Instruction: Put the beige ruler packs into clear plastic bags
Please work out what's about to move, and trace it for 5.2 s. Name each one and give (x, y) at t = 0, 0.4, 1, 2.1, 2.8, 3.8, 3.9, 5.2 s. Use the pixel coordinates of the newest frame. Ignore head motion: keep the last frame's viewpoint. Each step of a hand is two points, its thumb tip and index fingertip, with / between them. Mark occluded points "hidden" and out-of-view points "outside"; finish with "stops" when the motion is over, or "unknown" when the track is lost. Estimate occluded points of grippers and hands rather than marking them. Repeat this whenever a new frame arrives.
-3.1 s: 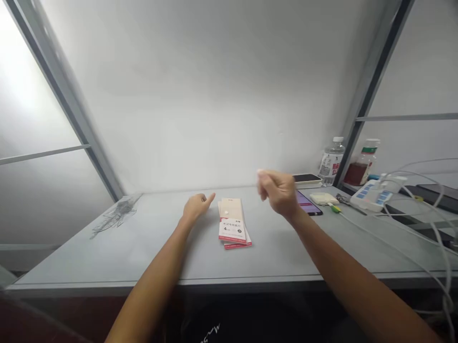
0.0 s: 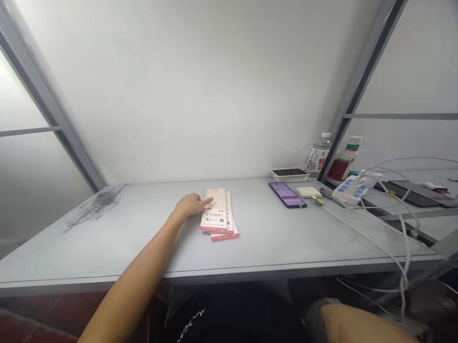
beige ruler pack with red-and-white label: (215, 211) (213, 211) (226, 199) (232, 203) (230, 199) (188, 202) (187, 205) (181, 210)
beige ruler pack with red-and-white label: (229, 214) (229, 214) (229, 214) (229, 214) (229, 214) (229, 214) (229, 214) (218, 205)
clear plastic bag: (215, 211) (214, 211) (225, 199) (231, 202) (229, 198) (251, 207) (251, 209) hidden
clear plastic bag: hidden hidden hidden hidden hidden (222, 211) (222, 211) (226, 197)
left hand: (213, 200)/(200, 209) (212, 204)/(202, 206) (215, 193)/(214, 200) (220, 190)/(216, 201) (218, 192)/(216, 192) (182, 197)/(181, 198) (182, 203)/(180, 202) (217, 195)/(218, 201)

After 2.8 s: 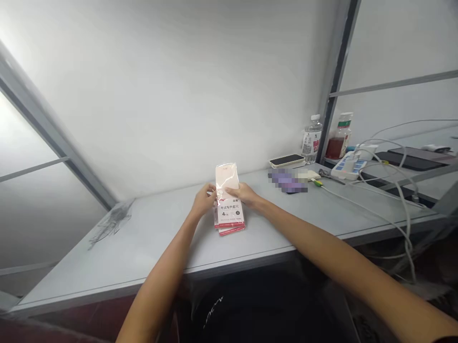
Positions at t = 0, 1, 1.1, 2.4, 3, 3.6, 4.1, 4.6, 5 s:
beige ruler pack with red-and-white label: (228, 195) (193, 205) (193, 208) (186, 212) stops
beige ruler pack with red-and-white label: (230, 226) (230, 226) (230, 226) (224, 197) (226, 201) (225, 196) (213, 188) (191, 206) (193, 204)
clear plastic bag: (228, 194) (252, 200) (253, 201) hidden hidden hidden hidden hidden hidden
clear plastic bag: hidden (226, 207) (226, 207) (226, 194) (228, 199) (226, 194) (234, 187) (252, 199) (252, 199)
left hand: (218, 191)/(216, 191) (187, 201)/(186, 202) (188, 207)/(186, 206) (218, 194)/(219, 199) (215, 190)/(215, 200) (213, 195)/(216, 193) (203, 183)/(206, 191) (188, 201)/(183, 206) (209, 204)/(191, 203)
right hand: (225, 190)/(223, 189) (244, 194)/(249, 194) (245, 196)/(251, 195) (222, 190)/(227, 194) (222, 192)/(224, 198) (223, 190)/(223, 195) (227, 182)/(229, 185) (244, 194)/(251, 189) (245, 192)/(251, 187)

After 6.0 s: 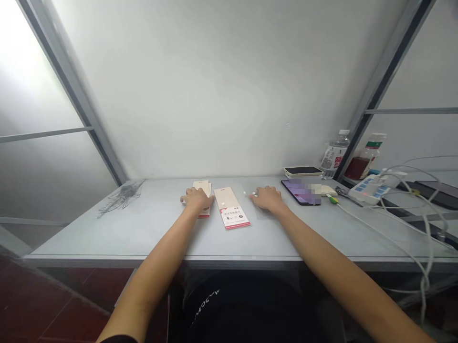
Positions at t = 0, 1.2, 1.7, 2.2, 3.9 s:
beige ruler pack with red-and-white label: (231, 208) (233, 190) (239, 193) (244, 195) hidden
clear plastic bag: (231, 208) (233, 189) (239, 192) (244, 194) (261, 200)
left hand: (213, 196)/(201, 194) (222, 182)/(223, 186) (231, 188)/(230, 197) (234, 187)/(229, 197) unknown
right hand: (250, 195)/(257, 194) (232, 191)/(233, 191) (233, 191)/(232, 194) (236, 191)/(235, 195) (252, 194)/(260, 189)

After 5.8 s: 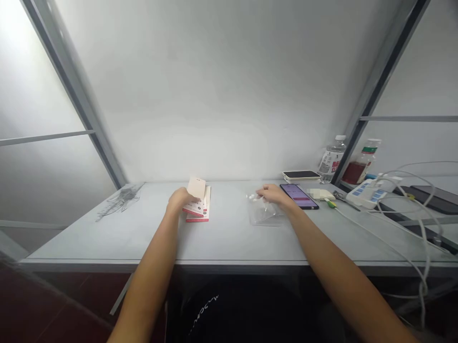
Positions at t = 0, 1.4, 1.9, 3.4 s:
beige ruler pack with red-and-white label: (195, 194) (219, 172) (206, 168) (233, 182)
clear plastic bag: (263, 204) (249, 189) (247, 201) (252, 189)
left hand: (199, 200)/(191, 197) (225, 178)/(228, 182) (213, 174)/(216, 177) (237, 188)/(235, 186)
right hand: (258, 193)/(261, 196) (240, 187)/(242, 188) (238, 191)/(239, 192) (243, 184)/(243, 179)

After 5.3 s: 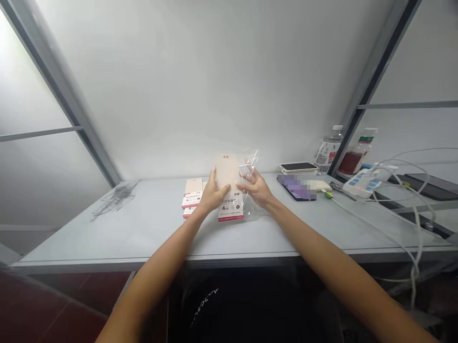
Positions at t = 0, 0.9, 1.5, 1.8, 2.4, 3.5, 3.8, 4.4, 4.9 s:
beige ruler pack with red-and-white label: (229, 189) (231, 203) (238, 218) (238, 218) (237, 216) (235, 216) (237, 216) (236, 213) (234, 205)
clear plastic bag: (248, 185) (243, 192) (238, 192) (238, 193) (241, 195) (251, 206) (251, 206) (241, 198) (244, 201)
right hand: (238, 185)/(245, 160) (234, 195)/(230, 181) (241, 210)/(230, 197) (241, 210)/(229, 195) (239, 206)/(230, 193) (238, 208)/(227, 184) (238, 210)/(226, 187) (235, 208)/(226, 192) (234, 203)/(229, 188)

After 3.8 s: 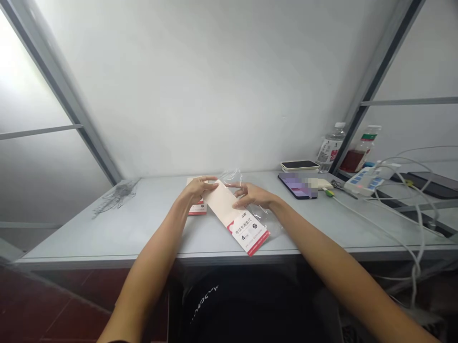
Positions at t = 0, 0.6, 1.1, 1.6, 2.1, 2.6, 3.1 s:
beige ruler pack with red-and-white label: (235, 214) (235, 211) (232, 202) (231, 200) (231, 188) (235, 186) (237, 182)
clear plastic bag: (250, 204) (240, 196) (243, 199) (240, 197) (237, 188) (239, 186) (237, 182)
left hand: (219, 185)/(217, 183) (221, 179)/(213, 185) (225, 180)/(223, 183) (226, 180)/(227, 185) (225, 177)/(226, 186) (231, 192)/(227, 195) (226, 178)/(229, 184)
right hand: (237, 208)/(225, 185) (234, 206)/(225, 190) (233, 201)/(228, 186) (231, 197)/(227, 187) (232, 189)/(231, 183) (235, 183)/(236, 178) (235, 181)/(234, 177)

